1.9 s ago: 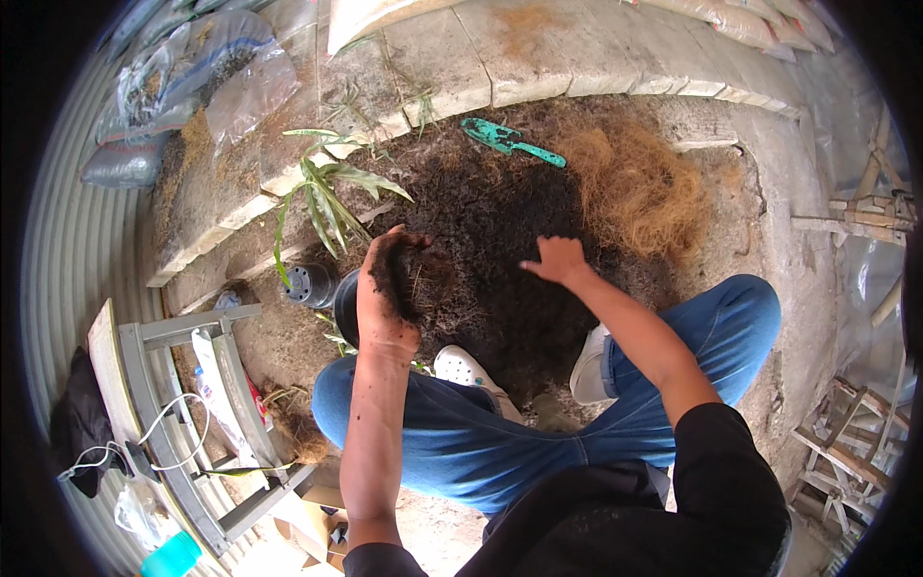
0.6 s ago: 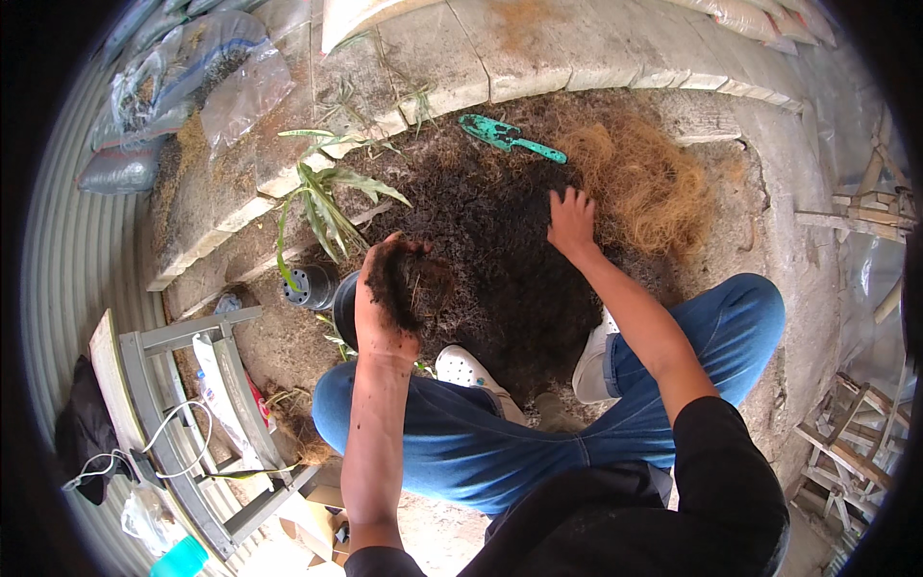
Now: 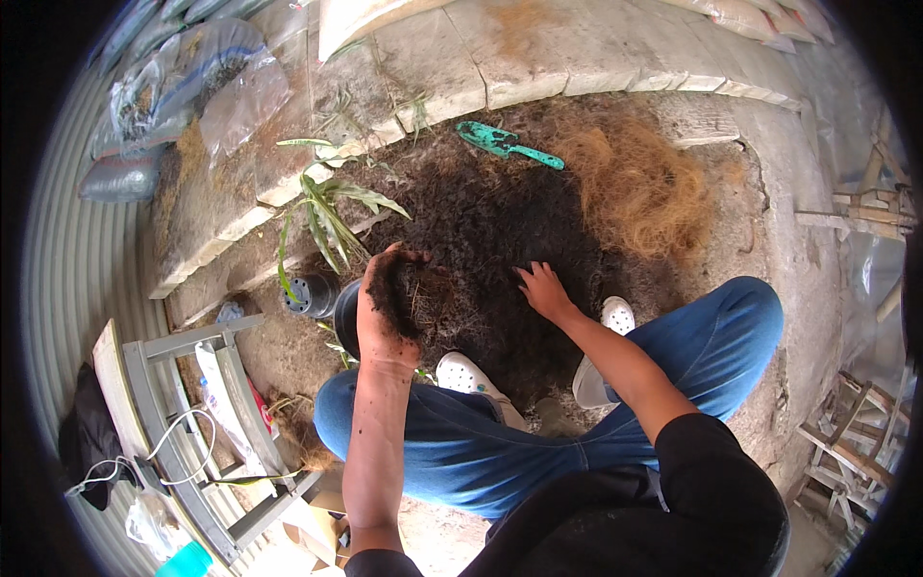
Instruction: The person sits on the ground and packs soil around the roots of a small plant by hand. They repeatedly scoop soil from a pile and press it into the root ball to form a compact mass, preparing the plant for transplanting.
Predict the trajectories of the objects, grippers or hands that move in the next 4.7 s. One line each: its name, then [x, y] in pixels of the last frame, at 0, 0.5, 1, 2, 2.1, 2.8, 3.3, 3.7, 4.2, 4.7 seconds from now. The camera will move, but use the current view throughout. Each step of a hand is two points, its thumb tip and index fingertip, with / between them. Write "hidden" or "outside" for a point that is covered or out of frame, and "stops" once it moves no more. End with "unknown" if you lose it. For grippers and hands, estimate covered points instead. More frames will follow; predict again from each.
small green plant with root ball: [404, 290] [401, 294] [403, 293] [404, 290] [403, 291] [370, 227] [407, 274] [455, 264] [474, 274] [491, 276]
handful of dark soil: hidden hidden hidden hidden hidden [560, 270] [573, 239] [575, 238] [584, 244] [598, 234]
left hand: [390, 252]/[407, 250] [385, 255]/[400, 252] [387, 256]/[399, 247] [383, 252]/[401, 251] [384, 252]/[402, 252] [385, 229]/[408, 224] [383, 236]/[405, 240] [421, 236]/[446, 234] [447, 249]/[464, 249] [468, 246]/[494, 242]
right hand: [524, 287]/[521, 268] [526, 264]/[547, 244] [514, 253]/[524, 250] [528, 296]/[529, 276] [528, 299]/[529, 280] [536, 244]/[535, 246] [577, 219]/[554, 207] [584, 225]/[566, 201] [600, 214]/[572, 207] [615, 207]/[587, 197]

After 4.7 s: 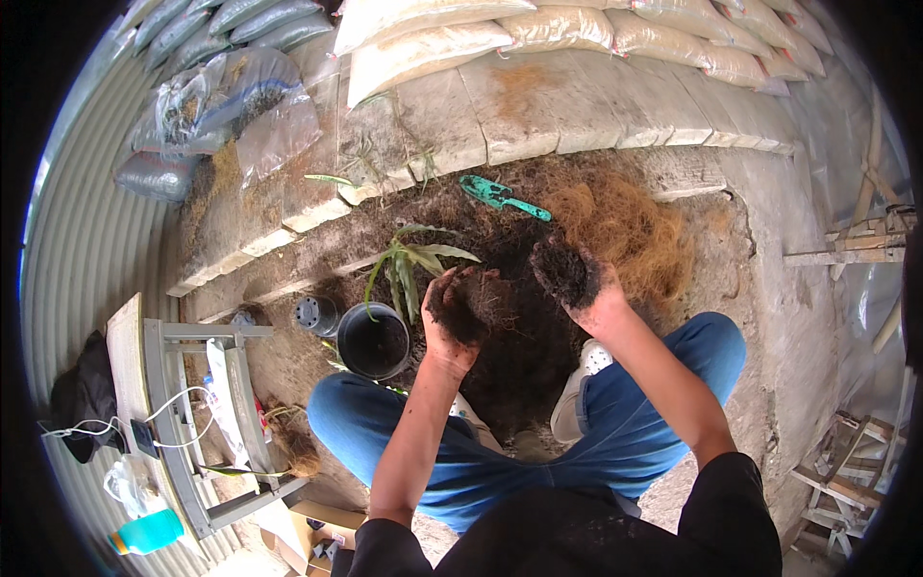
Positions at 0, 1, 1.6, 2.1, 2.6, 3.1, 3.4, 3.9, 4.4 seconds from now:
small green plant with root ball: [466, 300] [487, 305] [485, 306] [486, 308] [487, 302] [500, 302] [488, 313] [479, 294] [505, 308]
handful of dark soil: [564, 271] [560, 278] [542, 266] [549, 274] [560, 272] [545, 278] [556, 270] [573, 262] [544, 278]
left hand: [449, 274]/[470, 272] [467, 283]/[496, 278] [464, 285]/[493, 277] [464, 288]/[489, 279] [466, 282]/[488, 273] [473, 276]/[504, 261] [454, 297]/[476, 288] [438, 263]/[481, 247] [461, 282]/[504, 258]
right hand: [579, 248]/[555, 239] [566, 258]/[550, 242] [548, 290]/[534, 251] [559, 265]/[539, 239] [579, 244]/[553, 236] [574, 254]/[544, 245] [586, 248]/[555, 235] [611, 234]/[570, 223] [565, 270]/[539, 255]

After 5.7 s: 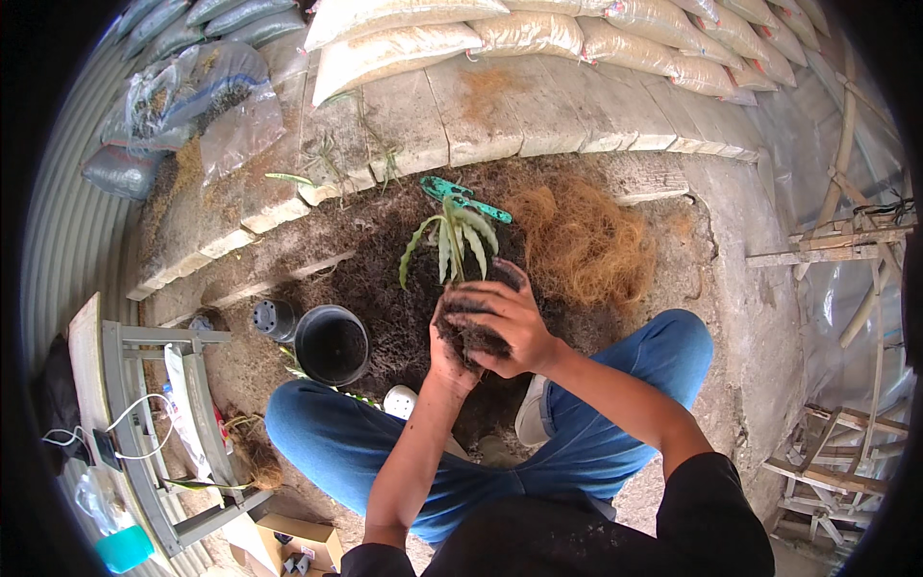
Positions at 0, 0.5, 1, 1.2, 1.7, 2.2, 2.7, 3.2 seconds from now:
right hand: [470, 348]/[457, 321] [485, 333]/[473, 325] [472, 344]/[470, 333] [467, 345]/[460, 329] [475, 338]/[463, 322] [469, 353]/[454, 308] [472, 345]/[463, 327] [474, 342]/[456, 323]

